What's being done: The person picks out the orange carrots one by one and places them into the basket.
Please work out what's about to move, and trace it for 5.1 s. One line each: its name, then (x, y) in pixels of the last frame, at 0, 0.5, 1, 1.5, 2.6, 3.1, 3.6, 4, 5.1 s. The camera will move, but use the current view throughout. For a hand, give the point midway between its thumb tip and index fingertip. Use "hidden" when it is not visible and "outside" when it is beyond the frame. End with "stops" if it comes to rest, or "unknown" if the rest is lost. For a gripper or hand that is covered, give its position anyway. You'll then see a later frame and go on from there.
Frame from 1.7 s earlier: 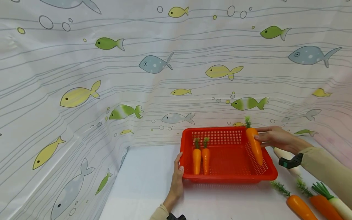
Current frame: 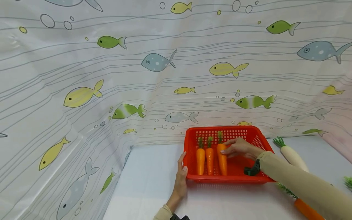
right hand: (220, 149) (218, 151) (217, 152) (217, 152) (216, 154) (215, 154) (217, 153) (219, 152) (251, 139)

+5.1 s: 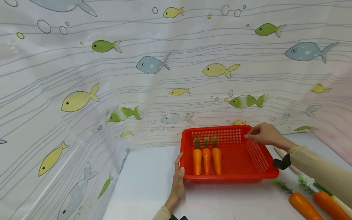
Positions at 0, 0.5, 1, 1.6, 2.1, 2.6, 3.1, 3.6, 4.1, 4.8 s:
orange toy carrot: (305, 207) (305, 207) (305, 207) (305, 207) (306, 211) (305, 208) (301, 205) (298, 202) (291, 192) (287, 165)
right hand: (245, 138) (270, 151) (285, 176) (292, 191) (287, 199) (285, 198) (284, 197) (283, 191) (280, 175) (285, 150)

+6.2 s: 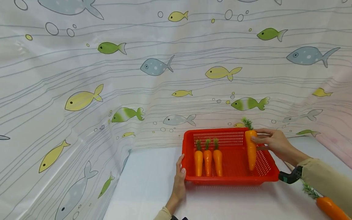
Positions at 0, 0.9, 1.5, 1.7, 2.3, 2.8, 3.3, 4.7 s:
orange toy carrot: (251, 149) (232, 155) (228, 160) stops
right hand: (250, 134) (229, 143) (225, 149) (225, 150) (224, 152) (223, 153) (223, 153) (231, 147)

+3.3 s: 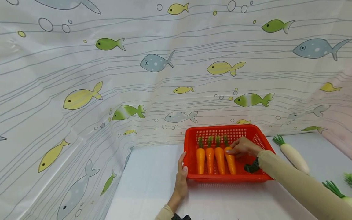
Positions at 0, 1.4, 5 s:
right hand: (225, 151) (234, 145) unknown

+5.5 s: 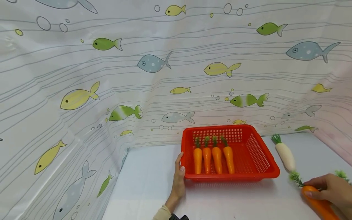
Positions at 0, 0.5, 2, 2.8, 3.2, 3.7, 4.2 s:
orange toy carrot: hidden (307, 188) (245, 150) (236, 155) (236, 156) stops

